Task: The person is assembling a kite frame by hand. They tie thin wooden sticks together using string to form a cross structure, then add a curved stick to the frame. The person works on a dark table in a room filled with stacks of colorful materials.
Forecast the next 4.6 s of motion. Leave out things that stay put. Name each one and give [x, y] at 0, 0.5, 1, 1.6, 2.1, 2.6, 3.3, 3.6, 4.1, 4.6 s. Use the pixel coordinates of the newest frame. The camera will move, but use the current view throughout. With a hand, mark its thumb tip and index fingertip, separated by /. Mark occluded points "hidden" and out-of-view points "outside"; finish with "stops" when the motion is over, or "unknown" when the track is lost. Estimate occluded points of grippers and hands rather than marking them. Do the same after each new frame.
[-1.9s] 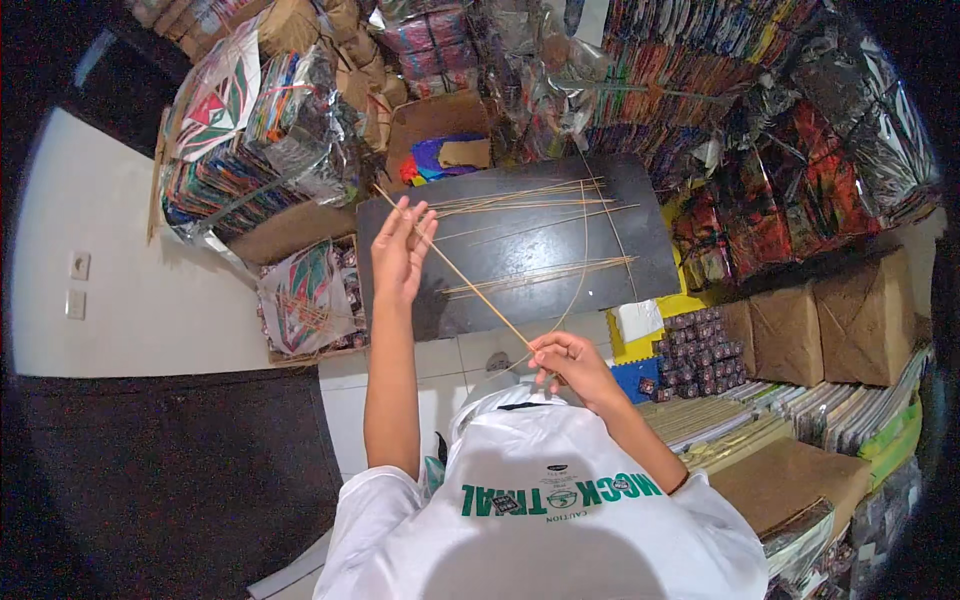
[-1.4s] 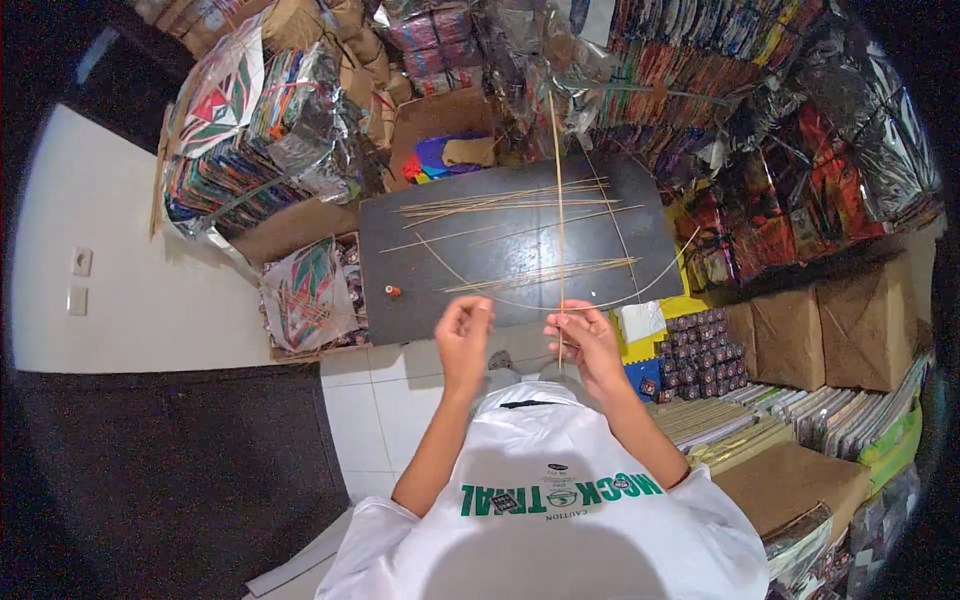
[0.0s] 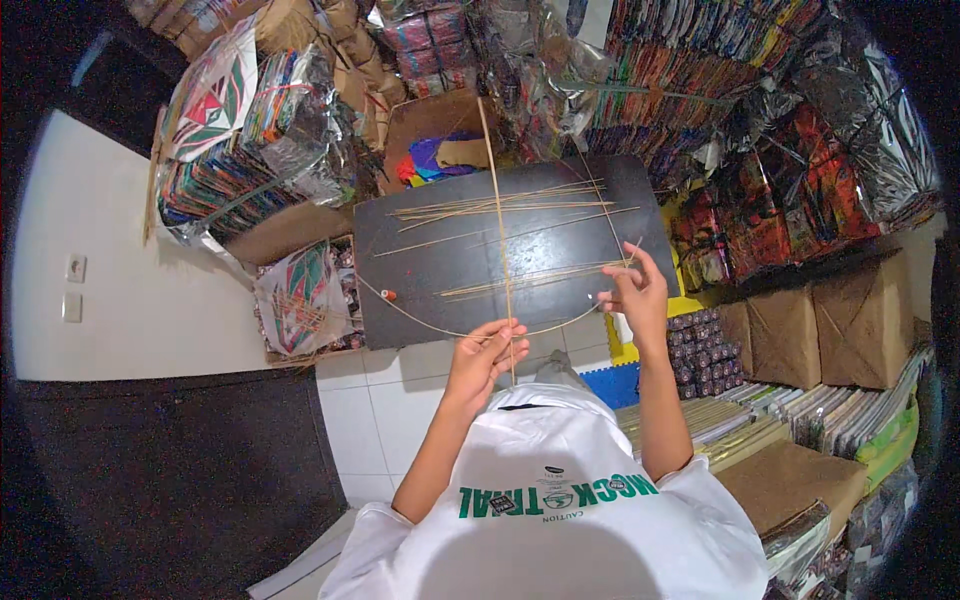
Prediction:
bamboo kite frame with string: [504, 255] [501, 257] [501, 257] [534, 261] [541, 259] [539, 259] [517, 274] [487, 292] stops
left hand: [505, 331]/[513, 322] [500, 334]/[508, 325] [506, 323]/[514, 313] [427, 300]/[417, 286] [435, 300]/[421, 285] [430, 303]/[417, 279] [434, 267]/[427, 253] [450, 218]/[455, 206] [437, 207]/[439, 191] [430, 203]/[430, 188]
right hand: [621, 272]/[627, 244] [623, 268]/[631, 242] [544, 323]/[536, 311] [567, 318]/[561, 319] [572, 316]/[566, 318] [569, 317]/[564, 319] [556, 327]/[549, 327] [533, 345]/[529, 344] [533, 348]/[532, 350] [538, 355]/[536, 355]

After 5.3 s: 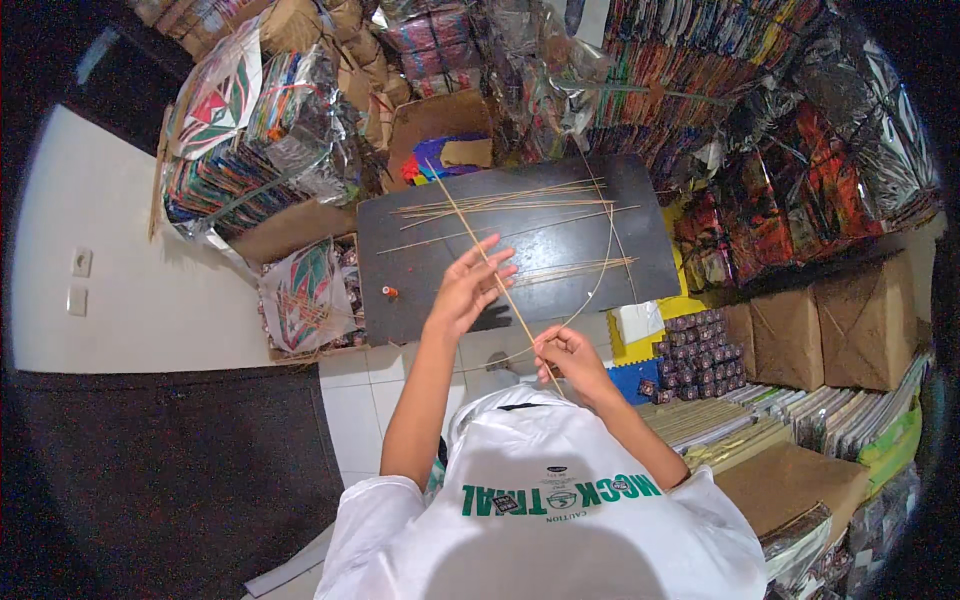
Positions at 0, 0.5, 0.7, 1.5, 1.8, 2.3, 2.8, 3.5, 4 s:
bamboo kite frame with string: [499, 282] [502, 279] [498, 274] [489, 290] [483, 295] [506, 279] [495, 277] [482, 298] [493, 287]
left hand: [491, 261]/[493, 240] [519, 292]/[523, 267] [522, 295]/[529, 271] [452, 227]/[456, 210] [419, 204]/[422, 189] [447, 231]/[465, 234] [454, 237]/[465, 229] [405, 197]/[398, 182] [477, 256]/[480, 235]

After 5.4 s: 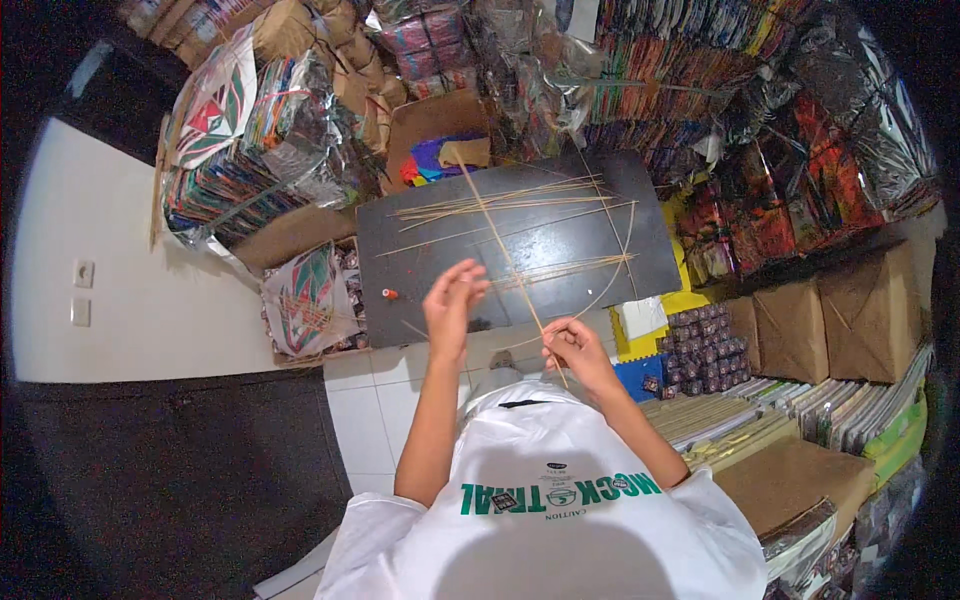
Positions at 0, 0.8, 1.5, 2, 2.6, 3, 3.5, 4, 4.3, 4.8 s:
bamboo kite frame with string: [516, 273] [521, 269] [484, 291] [476, 300] [491, 288] [463, 287] [441, 288] [411, 286] [419, 276] [411, 283]
left hand: [469, 278]/[471, 265] [479, 297]/[474, 282] [480, 279]/[478, 258] [443, 259]/[438, 239] [500, 306]/[508, 288] [526, 332]/[533, 318] [505, 352]/[512, 344] [483, 312]/[484, 307] [498, 296]/[500, 293] [484, 295]/[481, 293]
right hand: [547, 337]/[545, 334] [547, 334]/[543, 330] [533, 353]/[532, 353] [533, 362]/[531, 359] [537, 351]/[533, 348] [540, 341]/[537, 334] [581, 230]/[600, 184] [539, 279]/[530, 286] [504, 335]/[501, 339] [531, 313]/[523, 313]

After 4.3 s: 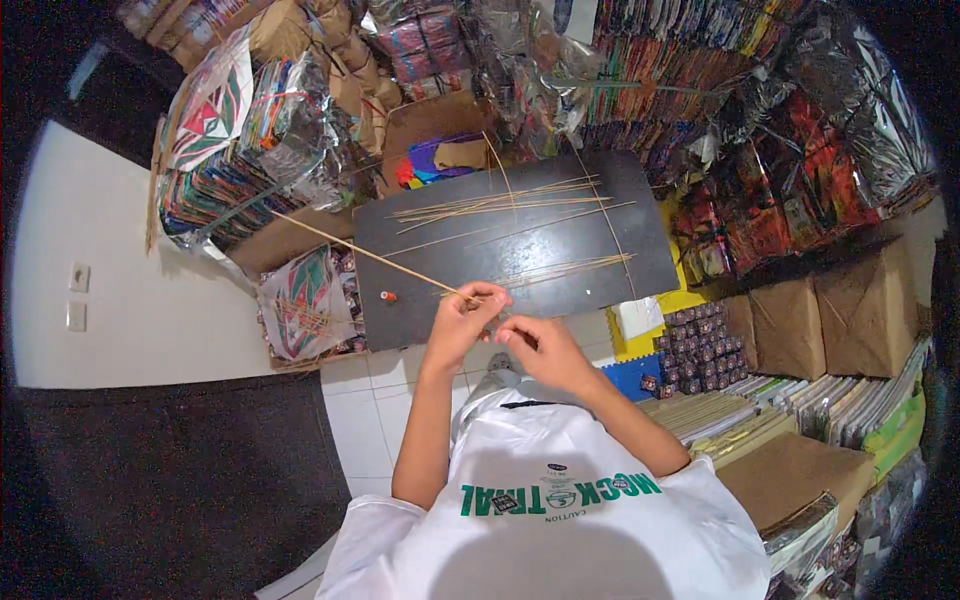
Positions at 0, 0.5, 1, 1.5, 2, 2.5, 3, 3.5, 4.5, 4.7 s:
bamboo kite frame with string: [420, 277] [412, 285] [422, 287] [437, 286] [435, 286] [435, 283] [437, 284] [442, 279] [432, 279] [407, 288]
left hand: [500, 298]/[501, 294] [485, 296]/[483, 294] [483, 303]/[481, 301] [501, 322]/[498, 320] [495, 321]/[492, 318] [497, 323]/[494, 321] [496, 334]/[492, 334] [501, 335]/[498, 334] [490, 317]/[492, 309] [471, 321]/[475, 313]
right hand: [506, 337]/[503, 340] [532, 314]/[524, 314] [556, 290]/[545, 291] [555, 288]/[544, 276] [523, 336]/[518, 330] [517, 332]/[510, 319] [532, 308]/[529, 309] [544, 303]/[538, 298] [558, 292]/[563, 278] [626, 270]/[632, 257]

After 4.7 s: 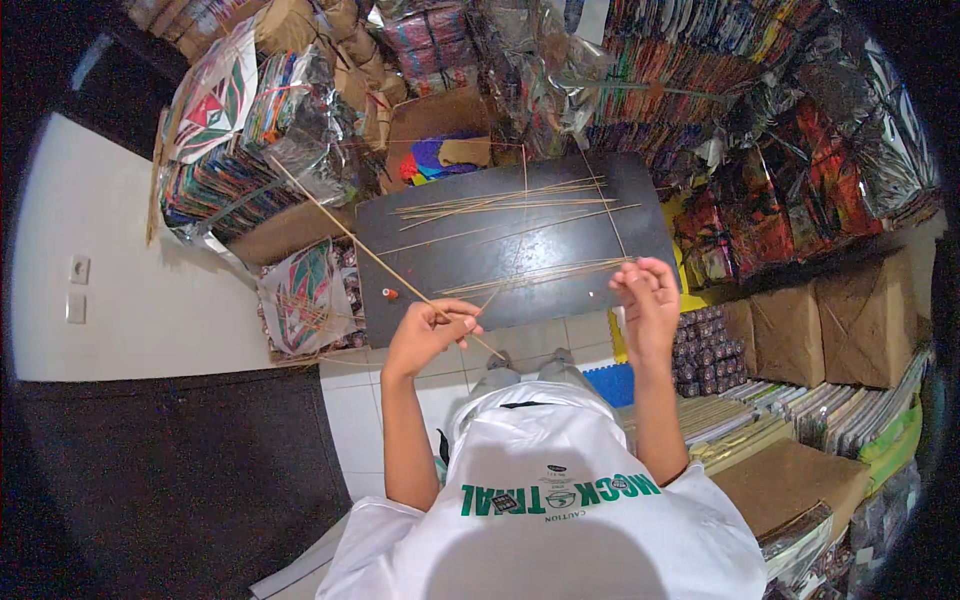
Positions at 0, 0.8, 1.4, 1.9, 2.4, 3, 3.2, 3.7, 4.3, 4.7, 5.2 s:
bamboo kite frame with string: [410, 286] [423, 285] [401, 283] [420, 280] [417, 280] [433, 277] [446, 267] [447, 280] [449, 281] [447, 275] [442, 275]
left hand: [473, 321]/[477, 313] [488, 341]/[493, 337] [477, 311]/[481, 303] [476, 284]/[479, 274] [473, 279]/[475, 268] [469, 280]/[465, 276] [475, 292]/[467, 288] [544, 288]/[541, 284] [543, 284]/[541, 279] [542, 285]/[542, 284] [538, 284]/[533, 287]
right hand: [631, 274]/[637, 261] [565, 289]/[557, 263] [569, 285]/[561, 285] [548, 307]/[534, 306] [544, 306]/[532, 303] [558, 294]/[550, 295] [566, 289]/[558, 291] [560, 290]/[555, 286] [557, 290]/[555, 288] [555, 291]/[553, 287] [549, 300]/[549, 297]

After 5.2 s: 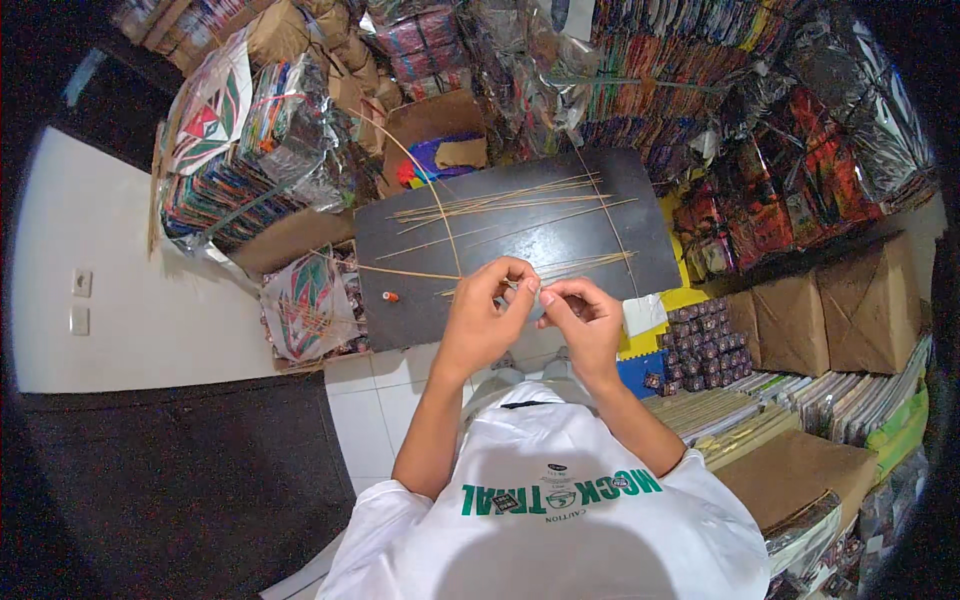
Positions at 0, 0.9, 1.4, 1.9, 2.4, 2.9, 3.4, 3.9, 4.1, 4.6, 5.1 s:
left hand: [533, 281]/[529, 284] [527, 284]/[525, 283] [527, 287]/[525, 287] [534, 290]/[530, 288] [529, 288]/[529, 282] [540, 310]/[535, 310] [538, 299]/[535, 299] [540, 302]/[538, 302] [534, 300]/[533, 298] stops
right hand: [545, 297]/[546, 294] [539, 302]/[538, 297] [549, 299]/[549, 300] [548, 296]/[541, 301] [550, 304]/[544, 309] [553, 301]/[552, 304] [549, 316]/[555, 311] [550, 308]/[557, 304] [552, 306]/[557, 303] [552, 306]/[555, 291] [546, 307]/[550, 304]

